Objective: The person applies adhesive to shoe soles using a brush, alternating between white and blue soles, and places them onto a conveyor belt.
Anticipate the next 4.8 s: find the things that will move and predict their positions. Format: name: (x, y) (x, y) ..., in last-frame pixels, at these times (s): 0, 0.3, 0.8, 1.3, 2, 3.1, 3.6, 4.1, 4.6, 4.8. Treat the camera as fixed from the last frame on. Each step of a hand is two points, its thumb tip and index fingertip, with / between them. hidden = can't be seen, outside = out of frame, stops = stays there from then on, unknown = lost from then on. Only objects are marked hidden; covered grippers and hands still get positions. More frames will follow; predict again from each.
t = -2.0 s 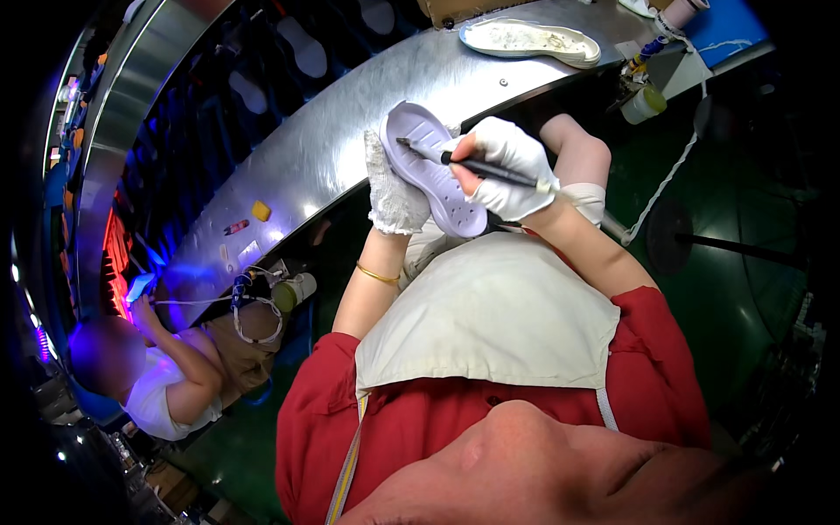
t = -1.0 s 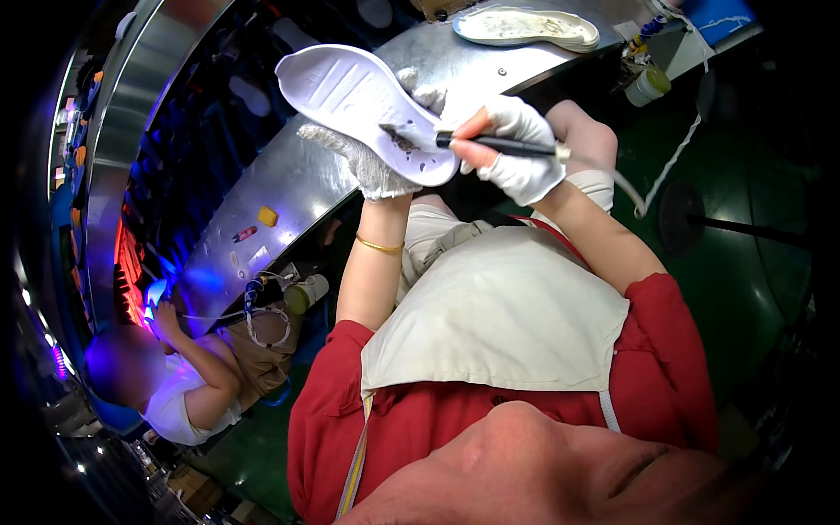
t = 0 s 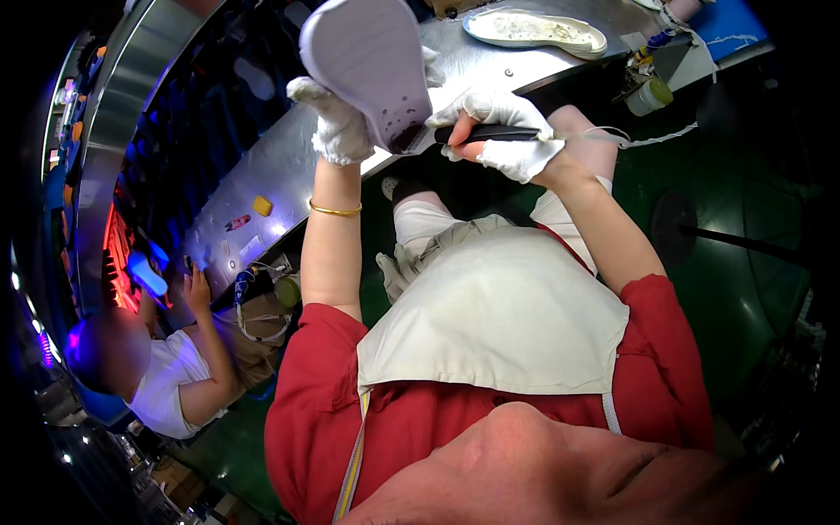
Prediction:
black-handled glue brush with hose: (470, 134) (481, 119) (474, 123) (477, 119) (474, 124) (480, 113) (464, 141) (427, 171) (448, 138) (426, 176)
white shoe sole: (371, 66) (418, 74) (415, 77) (373, 68) (401, 86) (390, 128) (413, 135) (365, 102) (347, 103) (341, 102)
left hand: (277, 104)/(379, 25) (354, 45)/(431, 44) (395, 25)/(430, 53) (291, 58)/(398, 30) (369, 30)/(415, 55) (352, 120)/(392, 91) (346, 124)/(404, 95) (293, 112)/(363, 61) (265, 109)/(338, 55) (273, 92)/(339, 58)
right hand: (460, 156)/(457, 144) (479, 141)/(473, 127) (466, 147)/(461, 138) (470, 146)/(467, 133) (463, 157)/(459, 149) (464, 118)/(471, 100) (440, 144)/(446, 123) (419, 174)/(414, 163) (424, 157)/(425, 143) (405, 190)/(406, 177)

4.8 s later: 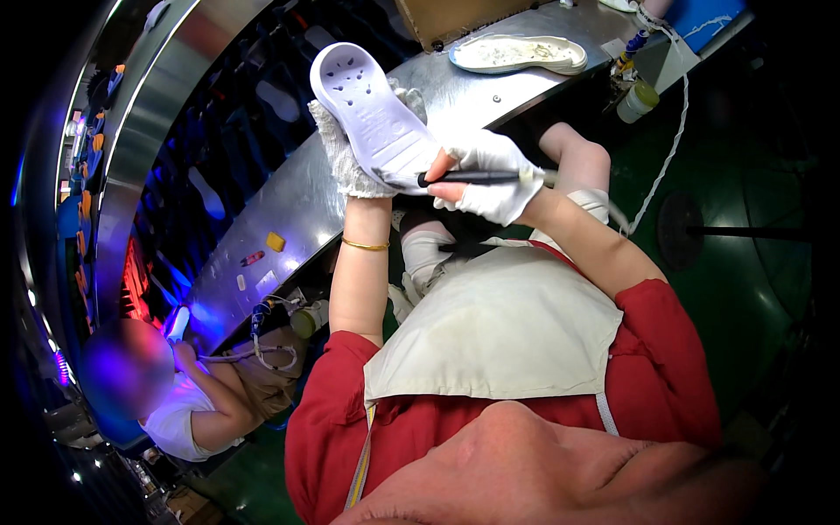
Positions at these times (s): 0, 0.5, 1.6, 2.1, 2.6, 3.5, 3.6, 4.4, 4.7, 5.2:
black-handled glue brush with hose: (457, 177) (453, 160) (460, 175) (444, 167) (453, 143) (469, 119) (460, 123) (440, 138) (424, 90) (420, 201)
white shoe sole: (374, 121) (381, 96) (344, 95) (384, 86) (413, 95) (407, 106) (401, 100) (379, 125) (391, 142) (374, 138)
left hand: (312, 112)/(369, 82) (347, 130)/(386, 92) (290, 118)/(355, 68) (324, 85)/(381, 72) (365, 69)/(396, 78) (363, 84)/(407, 88) (352, 85)/(400, 84) (344, 135)/(373, 113) (339, 147)/(404, 122) (334, 150)/(371, 124)
right hand: (438, 191)/(439, 180) (437, 176)/(441, 164) (443, 194)/(441, 184) (442, 180)/(435, 173) (444, 169)/(434, 158) (463, 145)/(457, 131) (450, 146)/(446, 132) (410, 167)/(406, 154) (407, 98)/(410, 85) (414, 197)/(407, 194)

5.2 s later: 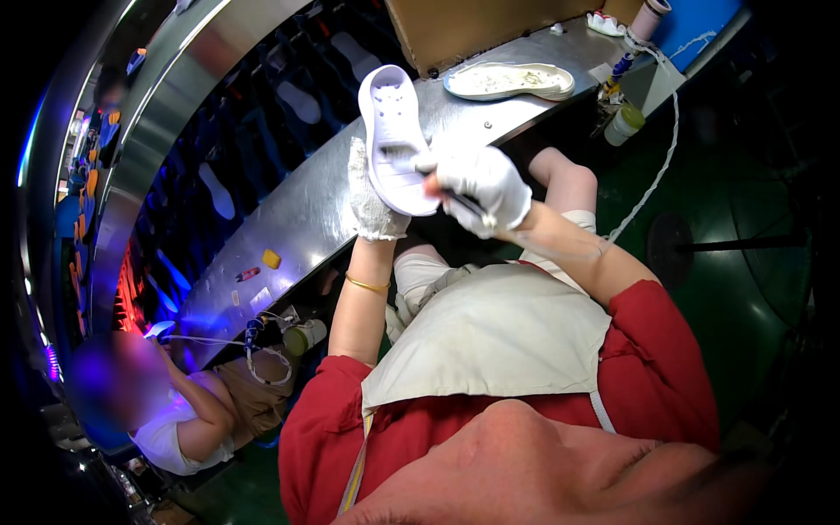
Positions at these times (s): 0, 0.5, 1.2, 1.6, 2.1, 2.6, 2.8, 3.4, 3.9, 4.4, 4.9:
black-handled glue brush with hose: (446, 193) (459, 118) (457, 161) (446, 136) (449, 120) (452, 181) (461, 133) (470, 161) (444, 172) (448, 172) (488, 128)
white shoe sole: (396, 142) (403, 152) (383, 148) (387, 154) (389, 163) (369, 157) (371, 163) (365, 173) (369, 177) (355, 176) (324, 155)
left hand: (359, 150)/(393, 129) (355, 150)/(402, 130) (344, 157)/(378, 131) (335, 160)/(379, 137) (341, 169)/(388, 147) (320, 168)/(357, 144) (324, 173)/(356, 149) (316, 176)/(363, 156) (326, 173)/(364, 153) (309, 177)/(350, 156) (267, 170)/(321, 133)
right hand: (440, 190)/(435, 185) (456, 129)/(453, 119) (434, 161)/(448, 166) (435, 138)/(435, 139) (448, 133)/(446, 123) (457, 183)/(443, 183) (456, 152)/(452, 141) (474, 172)/(464, 167) (455, 180)/(446, 182) (461, 185)/(450, 186) (484, 133)/(484, 117)

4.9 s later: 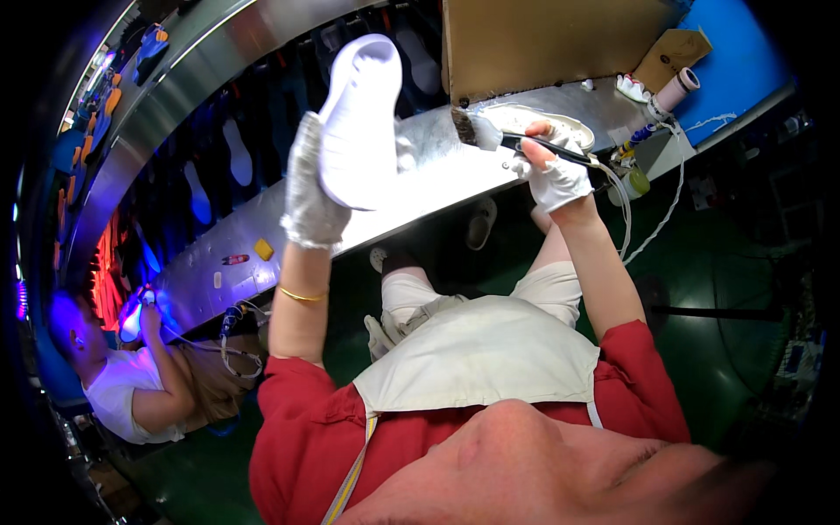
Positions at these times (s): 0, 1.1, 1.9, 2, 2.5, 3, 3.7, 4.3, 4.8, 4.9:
black-handled glue brush with hose: (525, 143) (508, 178) (479, 200) (470, 193) (475, 195) (432, 235) (478, 244) (453, 215) (450, 228) (458, 204)
white shoe sole: (360, 123) hidden hidden hidden hidden outside outside hidden hidden hidden
blue and orange shoe sole: hidden (168, 61) (417, 263) (429, 251) (441, 238) (414, 240) (425, 247) (363, 173) (340, 163) (341, 164)
left hand: (302, 117)/(364, 100) (126, 91)/(134, 80) (353, 212)/(425, 194) (354, 210)/(419, 183) (375, 207)/(423, 182) (352, 207)/(405, 183) (390, 236)/(446, 234) (335, 190)/(394, 146) (295, 202)/(365, 126) (294, 202)/(365, 125)
right hand: (521, 146)/(522, 132) (496, 191)/(501, 174) (465, 206)/(475, 192) (452, 198)/(462, 183) (451, 202)/(456, 189) (432, 242)/(434, 233) (470, 249)/(473, 240) (440, 225)/(440, 221) (440, 229)/(443, 226) (453, 209)/(451, 206)

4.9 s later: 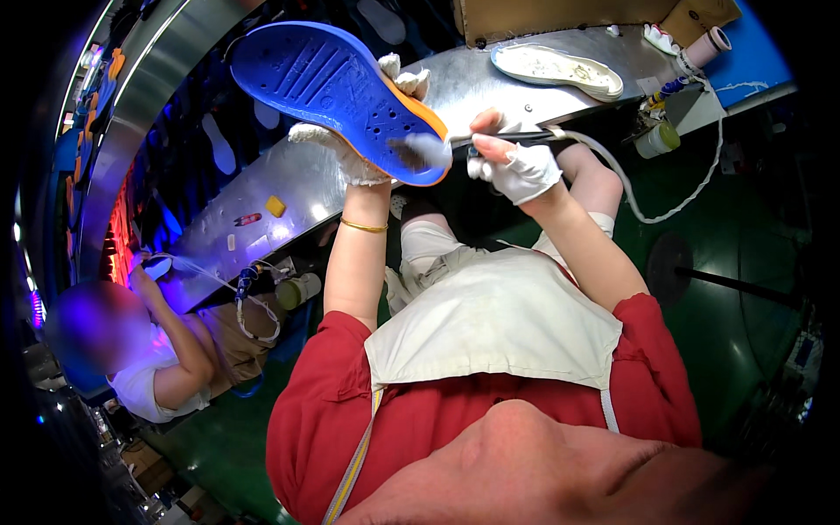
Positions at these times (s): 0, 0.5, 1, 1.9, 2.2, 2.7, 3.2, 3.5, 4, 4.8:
black-handled glue brush with hose: (479, 142) (488, 140) (477, 142) (506, 116) (496, 147) (471, 164) (492, 159) (493, 140) (476, 162) (489, 171)
blue and orange shoe sole: (344, 100) (401, 77) (422, 86) (425, 137) (453, 152) (421, 125) (412, 121) (419, 87) (394, 68) (398, 69)
left hand: (293, 145)/(370, 57) (351, 95)/(426, 67) (412, 52)/(436, 72) (377, 117)/(427, 100) (391, 124)/(440, 109) (356, 109)/(409, 85) (333, 104)/(401, 71) (356, 115)/(405, 78) (323, 111)/(386, 53) (332, 75)/(408, 50)
right hand: (473, 147)/(471, 144) (477, 160)/(476, 151) (470, 158)/(468, 150) (487, 114)/(494, 104) (475, 142)/(479, 125) (462, 170)/(460, 154) (470, 170)/(469, 158) (477, 154)/(480, 141) (460, 168)/(459, 163) (476, 190)/(473, 180)

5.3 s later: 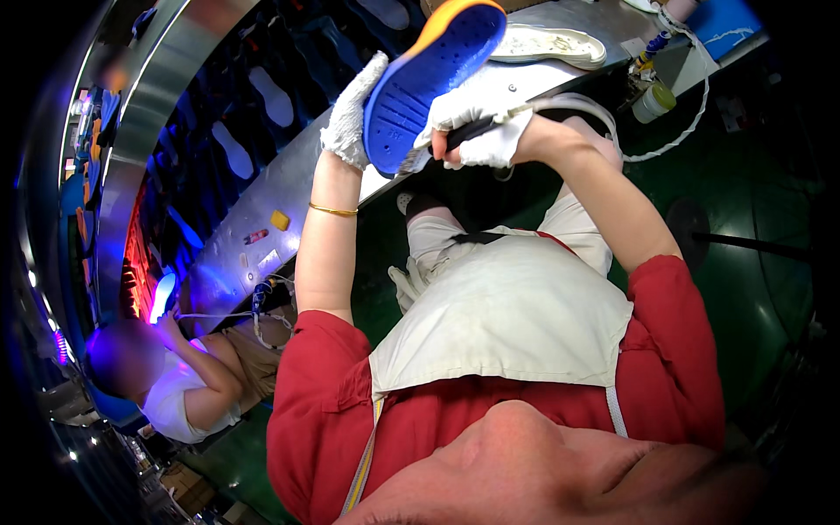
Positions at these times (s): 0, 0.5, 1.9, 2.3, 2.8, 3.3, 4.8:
black-handled glue brush with hose: (457, 138) (484, 102) (451, 69) (471, 87) (456, 133) (464, 128) (400, 177)
blue and orange shoe sole: (427, 81) (431, 103) (259, 89) (112, 39) (112, 39) (112, 39) hidden
blue and orange shoe sole: hidden hidden hidden hidden (110, 95) (82, 130) (398, 185)
left hand: (376, 60)/(408, 69) (395, 70)/(428, 81) (216, 118)/(293, 58) (132, 34)/(175, 0) (114, 122)/(110, 116) (67, 141)/(79, 131) (314, 168)/(369, 131)
right hand: (460, 160)/(448, 154) (478, 133)/(470, 124) (447, 82)/(442, 78) (456, 111)/(458, 96) (447, 157)/(445, 144) (450, 152)/(450, 137) (392, 187)/(384, 166)

